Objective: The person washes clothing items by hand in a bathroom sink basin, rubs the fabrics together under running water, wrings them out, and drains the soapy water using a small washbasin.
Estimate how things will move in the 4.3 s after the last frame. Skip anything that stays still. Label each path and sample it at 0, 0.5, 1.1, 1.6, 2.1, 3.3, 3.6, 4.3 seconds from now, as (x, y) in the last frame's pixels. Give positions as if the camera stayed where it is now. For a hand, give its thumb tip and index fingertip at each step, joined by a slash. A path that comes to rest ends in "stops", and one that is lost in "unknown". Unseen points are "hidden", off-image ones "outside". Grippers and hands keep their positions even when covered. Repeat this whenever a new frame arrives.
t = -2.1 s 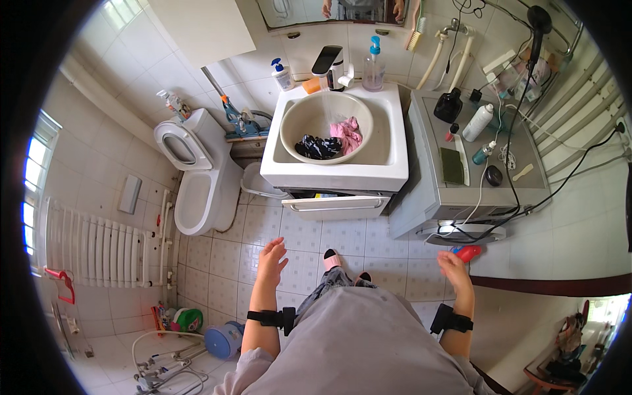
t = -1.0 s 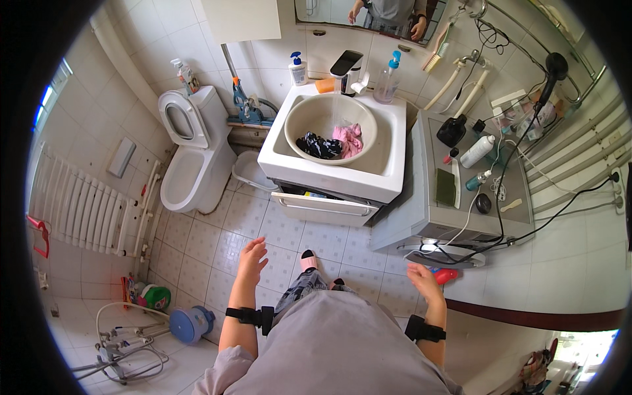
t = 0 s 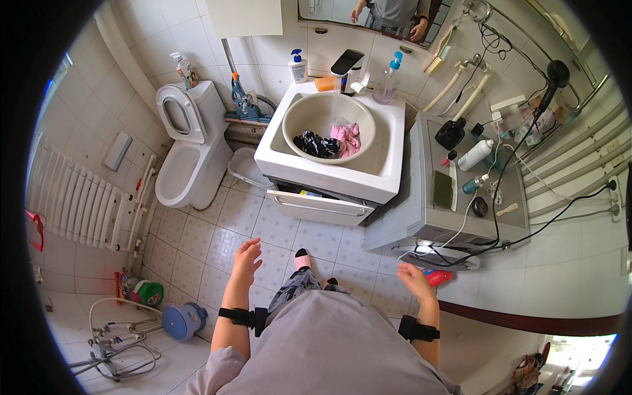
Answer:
pink T-shirt: (347, 138) (347, 138) (347, 138) (347, 138) (347, 138) (347, 138) (345, 142) (354, 115)
black and white patterned garment: (317, 144) (317, 144) (317, 144) (317, 144) (317, 144) (313, 134) (320, 134) (327, 153)
left hand: (258, 245)/(258, 240) (257, 246)/(257, 240) (256, 245)/(257, 240) (256, 246)/(256, 241) (257, 246)/(258, 241) (313, 143)/(316, 143) (314, 144)/(317, 143) (340, 159)/(327, 140)
right hand: (398, 273)/(398, 266) (394, 272)/(395, 264) (391, 272)/(392, 266) (389, 273)/(389, 267) (387, 271)/(387, 265) (344, 148)/(352, 142) (339, 148)/(345, 144) (365, 110)/(361, 105)

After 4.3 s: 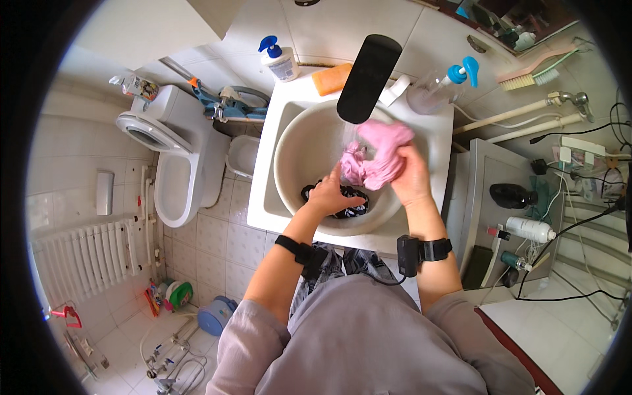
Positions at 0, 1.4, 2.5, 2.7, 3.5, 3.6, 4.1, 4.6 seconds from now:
pink T-shirt: (380, 154) (338, 160) (339, 164) (335, 161) (341, 158) (331, 162) (319, 161) (337, 157)
black and white patterned garment: (342, 202) (352, 178) stops
left hand: (359, 203)/(339, 166) (314, 149)/(313, 146) (314, 145)/(315, 146) (321, 145)/(327, 154) (317, 139)/(317, 143) (311, 140)/(312, 147) (318, 138)/(331, 133) (314, 146)/(306, 144)
right hand: (398, 149)/(391, 131) (352, 168)/(358, 154) (352, 173)/(354, 162) (358, 164)/(352, 155) (351, 170)/(360, 161) (347, 180)/(355, 166) (318, 165)/(316, 157) (348, 174)/(355, 158)

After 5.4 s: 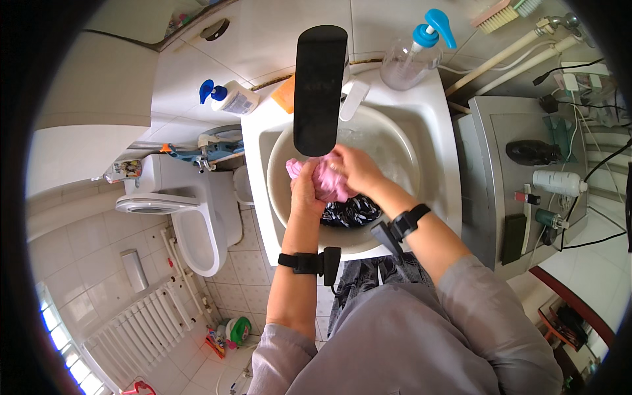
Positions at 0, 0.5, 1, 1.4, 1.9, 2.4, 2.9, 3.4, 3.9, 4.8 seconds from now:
pink T-shirt: (325, 179) (338, 166) (308, 173) (330, 167) (318, 193) (318, 175) (326, 173) (313, 182) (332, 164) (340, 180)
left hand: (315, 160)/(319, 160) (300, 159)/(312, 159) (311, 160)/(321, 155) (298, 161)/(291, 158) (294, 154)/(316, 157) (304, 155)/(307, 152) (300, 172)/(302, 167) (302, 161)/(317, 149) (304, 171)/(293, 158) (332, 175)/(333, 163)
right hand: (331, 163)/(333, 155) (361, 169)/(353, 152) (314, 181)/(321, 171) (355, 178)/(355, 160) (325, 204)/(311, 191) (337, 150)/(345, 142) (354, 186)/(343, 169) (311, 207)/(307, 191) (357, 174)/(356, 152) (351, 183)/(350, 161)

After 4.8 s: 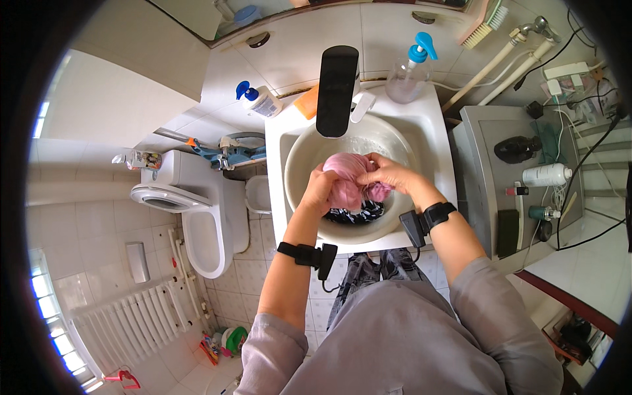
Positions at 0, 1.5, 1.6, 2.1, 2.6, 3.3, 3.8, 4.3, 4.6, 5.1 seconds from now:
pink T-shirt: (348, 179) (349, 176) (352, 178) (348, 173) (338, 188) (333, 178) (336, 190) (335, 188) (347, 191) (346, 180)
left hand: (341, 173)/(342, 164) (340, 197)/(335, 173) (337, 202)/(333, 181) (342, 164)/(349, 165) (308, 161)/(342, 153) (338, 165)/(324, 159) (311, 174)/(320, 172) (348, 170)/(357, 172) (364, 175)/(368, 176) (358, 179)/(362, 181)
right hand: (358, 179)/(358, 164) (360, 170)/(355, 164) (363, 167)/(354, 159) (346, 189)/(345, 171) (359, 176)/(328, 199) (327, 200)/(336, 192) (343, 170)/(348, 165) (320, 229)/(320, 227) (325, 233)/(326, 229) (302, 226)/(299, 222)

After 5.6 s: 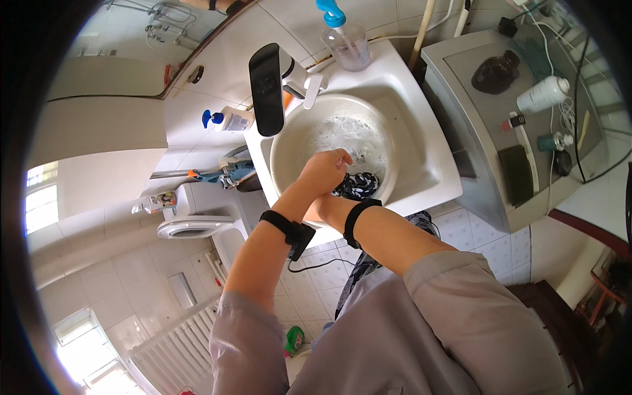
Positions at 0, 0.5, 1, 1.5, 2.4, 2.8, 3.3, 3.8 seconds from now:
pink T-shirt: (363, 191) (408, 228) (457, 273) (545, 352) (612, 309) hidden hidden hidden
left hand: (341, 165)/(347, 164) (339, 169)/(348, 169) (465, 257)/(476, 245) (536, 343)/(549, 336) (618, 293)/(616, 293) unknown
right hand: (289, 214)/(289, 202) (300, 207)/(297, 196) (463, 289)/(467, 282) (554, 363)/(551, 359) unknown

